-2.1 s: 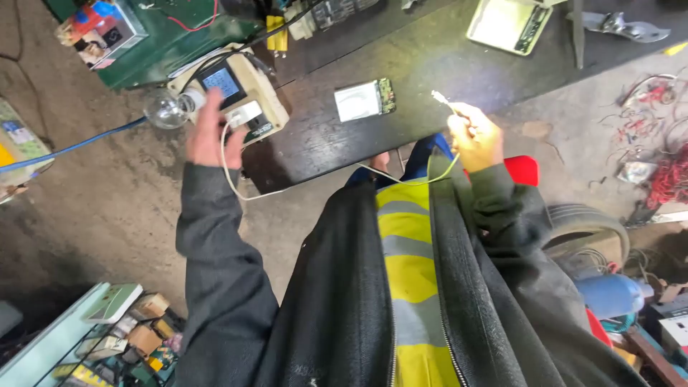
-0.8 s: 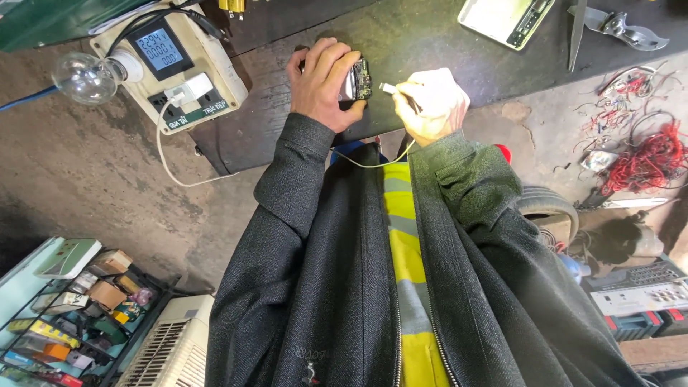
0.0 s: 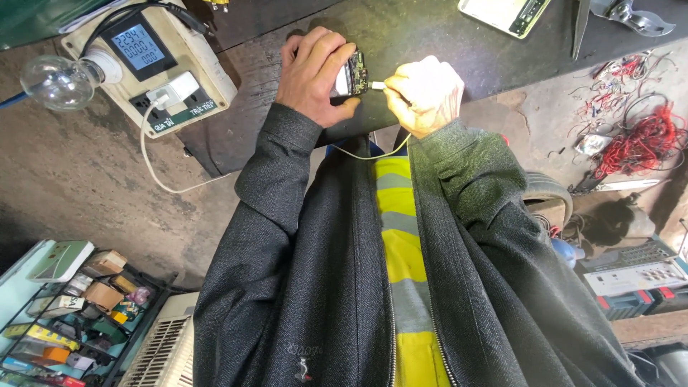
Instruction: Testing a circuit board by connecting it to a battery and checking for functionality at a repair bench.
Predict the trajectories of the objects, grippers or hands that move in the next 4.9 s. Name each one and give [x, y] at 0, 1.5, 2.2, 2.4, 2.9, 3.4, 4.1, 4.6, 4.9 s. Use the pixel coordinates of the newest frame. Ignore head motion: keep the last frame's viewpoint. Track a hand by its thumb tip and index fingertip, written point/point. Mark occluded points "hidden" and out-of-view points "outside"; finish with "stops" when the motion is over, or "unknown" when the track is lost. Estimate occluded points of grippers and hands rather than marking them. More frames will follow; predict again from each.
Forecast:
silver battery with circuit board: [350, 75] [351, 77] [351, 76] [350, 77] [348, 78] [338, 79] stops
left hand: [352, 98]/[351, 51] [355, 91]/[351, 51] [354, 90]/[352, 50] [353, 91]/[351, 50] [355, 100]/[351, 47] [338, 108]/[320, 54] [326, 103]/[320, 62] [320, 103]/[321, 65] [319, 101]/[323, 66]
right hand: [388, 82]/[388, 84] [378, 84]/[390, 87] [379, 82]/[386, 88] [378, 81]/[385, 87] [388, 95]/[391, 72] [396, 96]/[398, 72] [395, 86]/[394, 81] [396, 81]/[399, 78] [393, 80]/[395, 77]

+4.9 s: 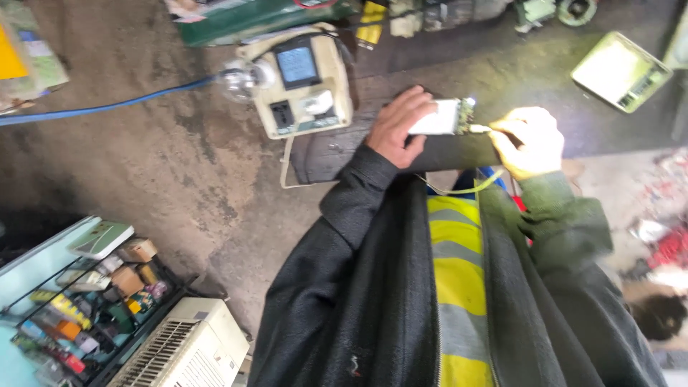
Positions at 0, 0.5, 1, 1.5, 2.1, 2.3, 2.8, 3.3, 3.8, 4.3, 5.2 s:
silver battery with circuit board: [442, 116] [443, 117] [445, 129] [441, 155] [460, 178] [466, 177] [474, 180] [475, 179] [475, 177] [473, 182] [478, 182]
white USB charging cable: [441, 190] [436, 190] [452, 187] [500, 120] [513, 128] [517, 128] [520, 137] [520, 140] [529, 139] [528, 136] [524, 140]
left hand: [418, 134]/[434, 105] [428, 137]/[436, 98] [431, 153]/[433, 122] [452, 173]/[446, 151] [480, 202]/[479, 176] [473, 188]/[469, 169] [478, 193]/[481, 180] [476, 193]/[481, 180] [479, 188]/[480, 170] [481, 190]/[479, 182] [480, 194]/[483, 179]
right hand: [491, 127]/[493, 125] [486, 136]/[492, 115] [459, 158]/[456, 149] [465, 154]/[460, 146] [480, 183]/[487, 164] [481, 183]/[489, 166] [495, 184]/[496, 177] [497, 178]/[501, 174] [496, 181]/[507, 172] [491, 180]/[499, 174] [501, 178]/[502, 173]

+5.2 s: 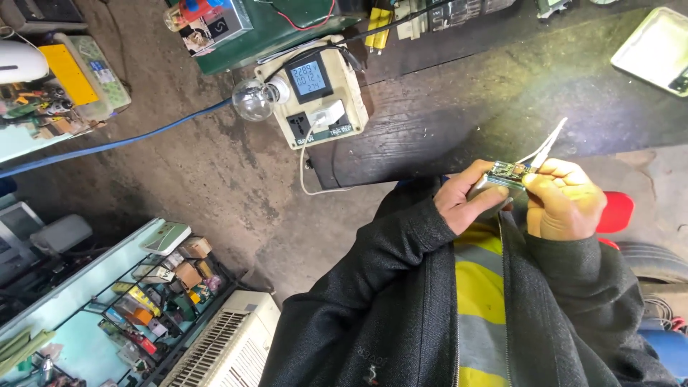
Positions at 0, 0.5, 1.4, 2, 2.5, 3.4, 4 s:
silver battery with circuit board: [504, 180] [505, 177] [487, 189] stops
left hand: [505, 193]/[509, 176] [497, 182]/[503, 165] [484, 176]/[490, 175] [489, 177]/[498, 177] [489, 181]/[498, 177] [479, 174]/[482, 175] [481, 174]/[482, 175]
right hand: [531, 174]/[533, 168] [530, 174]/[535, 164] [506, 177]/[525, 166] [506, 179]/[524, 171] [509, 178]/[526, 170] [506, 179]/[523, 167] [512, 181]/[527, 165]

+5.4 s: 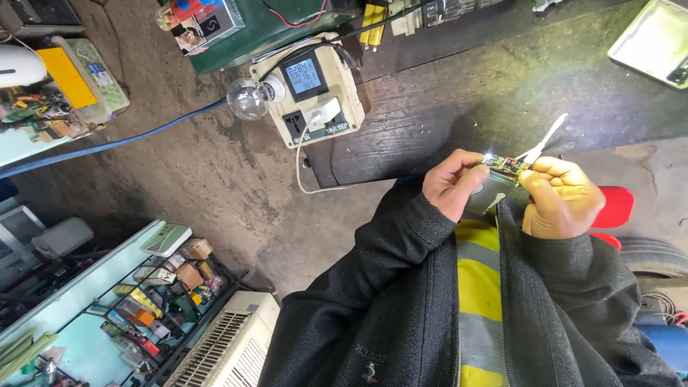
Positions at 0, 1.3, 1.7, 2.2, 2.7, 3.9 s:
right hand: [526, 170]/[534, 161] [513, 172]/[534, 163] [523, 172]/[536, 164] [508, 175]/[543, 162] [508, 166]/[530, 153] [519, 165]/[533, 162]

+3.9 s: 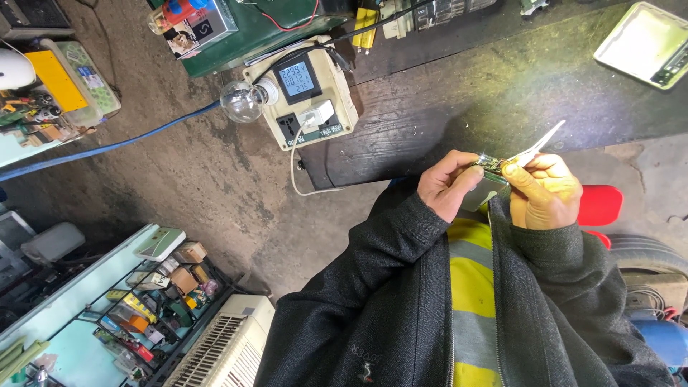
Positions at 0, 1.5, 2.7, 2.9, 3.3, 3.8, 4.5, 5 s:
silver battery with circuit board: [486, 183] [485, 177] [486, 178] [500, 168] [504, 164] [501, 165] [497, 169] [496, 171]
white USB charging cable: [552, 131] [556, 130] [562, 129] [589, 116] [598, 111] [597, 111] stops
left hand: [480, 172]/[482, 166] [489, 188]/[488, 164] [491, 182]/[494, 156] [501, 168]/[506, 144] [505, 161]/[507, 137] [501, 158]/[505, 138] [498, 160]/[502, 141] [497, 163]/[500, 144]
right hand: [508, 166]/[523, 162] [512, 165]/[526, 161] [509, 160]/[526, 157] [524, 148]/[544, 145] [531, 147]/[548, 145] [529, 149]/[545, 145] [522, 149]/[540, 146] [521, 150]/[541, 148]

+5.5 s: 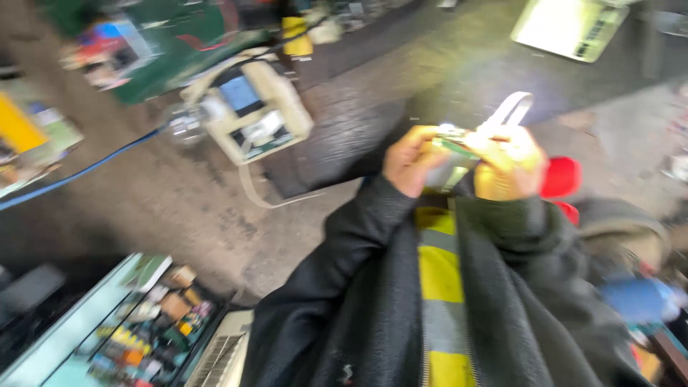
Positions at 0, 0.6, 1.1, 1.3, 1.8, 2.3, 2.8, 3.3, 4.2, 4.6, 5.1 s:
silver battery with circuit board: [449, 159] [451, 159] [449, 159] [449, 153] [453, 151] [430, 149] [430, 175] [429, 178] [393, 151] [406, 155] [421, 163]
white USB charging cable: [520, 98] [525, 94] [525, 95] [526, 94] [521, 95] [500, 111] [559, 102] [541, 108] [511, 69] [498, 79] [519, 86]
left hand: [447, 150]/[444, 130] [450, 152]/[453, 135] [450, 154]/[452, 134] [467, 175]/[446, 127] [463, 172]/[444, 124] [446, 170]/[418, 127] [424, 169]/[441, 166] [420, 165]/[460, 163] [383, 149]/[402, 140] [401, 138]/[411, 145] [416, 143]/[427, 153]
right hand: [468, 136]/[486, 133] [473, 138]/[493, 138] [472, 137]/[490, 136] [473, 135]/[490, 136] [466, 132]/[481, 130] [483, 133]/[475, 123] [604, 151]/[591, 161] [503, 153]/[496, 140] [483, 139]/[462, 152] [566, 156]/[585, 150] [465, 132]/[460, 130]

